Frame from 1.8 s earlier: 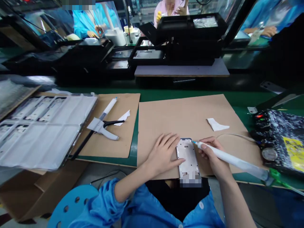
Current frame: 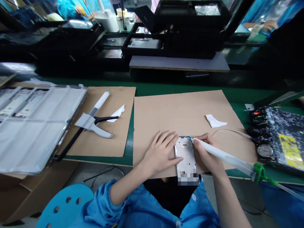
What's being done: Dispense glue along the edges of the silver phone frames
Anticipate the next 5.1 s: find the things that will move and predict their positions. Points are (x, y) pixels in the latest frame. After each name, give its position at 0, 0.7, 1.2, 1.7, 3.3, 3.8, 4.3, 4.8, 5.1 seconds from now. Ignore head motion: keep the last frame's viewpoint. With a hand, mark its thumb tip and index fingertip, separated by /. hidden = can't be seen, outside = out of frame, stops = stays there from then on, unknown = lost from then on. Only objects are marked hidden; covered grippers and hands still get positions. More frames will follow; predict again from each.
white glue syringe with teal tip and green cap: (227, 158) (229, 157) (229, 157) (229, 157) (209, 148) (219, 144) (219, 143) (228, 150) (232, 156)
silver phone frame: (31, 103) (31, 103) (31, 103) (31, 103) (18, 110) (67, 125) (111, 138) (154, 151) (180, 151)
right hand: (193, 139)/(196, 142) (194, 140)/(197, 144) (193, 140)/(196, 143) (193, 139)/(196, 142) (194, 140)/(192, 140) (198, 132)/(199, 133) (199, 132)/(200, 133) (204, 134)/(203, 136) (202, 138)/(202, 138)

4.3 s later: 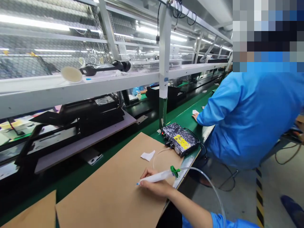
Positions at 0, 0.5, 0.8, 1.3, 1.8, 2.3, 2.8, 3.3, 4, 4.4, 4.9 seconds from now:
white glue syringe with teal tip and green cap: (157, 177) (162, 178) (169, 178) (165, 184) stops
silver phone frame: outside outside (142, 224) outside stops
right hand: (139, 184)/(143, 182) (142, 182)/(146, 183) (146, 186)/(151, 182) (142, 197)/(149, 194) (141, 198)/(148, 197) stops

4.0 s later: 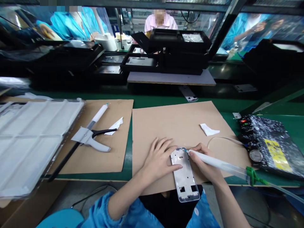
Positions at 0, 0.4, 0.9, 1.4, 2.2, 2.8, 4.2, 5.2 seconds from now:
white glue syringe with teal tip and green cap: (220, 164) (220, 164) (219, 164) (223, 164) (232, 163) (225, 160) (228, 157) (228, 157)
silver phone frame: (184, 174) (185, 174) (185, 175) (191, 180) (188, 135) (191, 137) (188, 137) (188, 135)
left hand: (183, 168)/(178, 149) (183, 168)/(178, 149) (183, 168)/(178, 148) (182, 166)/(177, 146) (176, 140)/(174, 130) (179, 147)/(179, 137) stops
right hand: (189, 151)/(192, 155) (188, 151)/(191, 155) (188, 150)/(191, 154) (192, 150)/(193, 153) (200, 148)/(200, 148) (194, 150)/(198, 153) (194, 151)/(200, 155) (195, 151)/(201, 154)

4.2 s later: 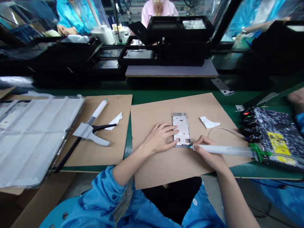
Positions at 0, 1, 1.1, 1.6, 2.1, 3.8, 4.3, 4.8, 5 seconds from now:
white glue syringe with teal tip and green cap: (226, 150) (227, 150) (227, 150) (226, 150) (225, 151) (213, 147) (220, 150) (228, 153) (231, 154)
silver phone frame: (181, 130) (182, 129) (182, 129) (182, 129) (181, 130) (192, 86) stops
silver phone frame: outside outside outside outside outside outside outside outside (75, 141)
left hand: (178, 141)/(179, 133) (178, 141)/(179, 133) (177, 141)/(179, 133) (178, 142)/(180, 133) (178, 142)/(180, 133) (149, 126)/(146, 114) outside outside (79, 147)/(91, 139)
right hand: (192, 145)/(198, 148) (193, 144)/(199, 148) (193, 144)/(199, 148) (193, 144)/(198, 147) (192, 143)/(197, 147) (208, 141)/(203, 145) unknown

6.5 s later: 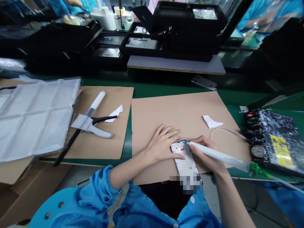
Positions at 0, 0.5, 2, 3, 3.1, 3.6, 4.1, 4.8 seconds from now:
white glue syringe with teal tip and green cap: (221, 156) (220, 156) (219, 156) (221, 156) (221, 156) (220, 156) (221, 156) (235, 156)
right hand: (188, 145)/(192, 145) (188, 145)/(192, 146) (188, 146)/(191, 145) (188, 145)/(192, 145) (188, 145)/(192, 146) (188, 144)/(192, 145) (188, 144)/(192, 146) (201, 145)/(202, 146)

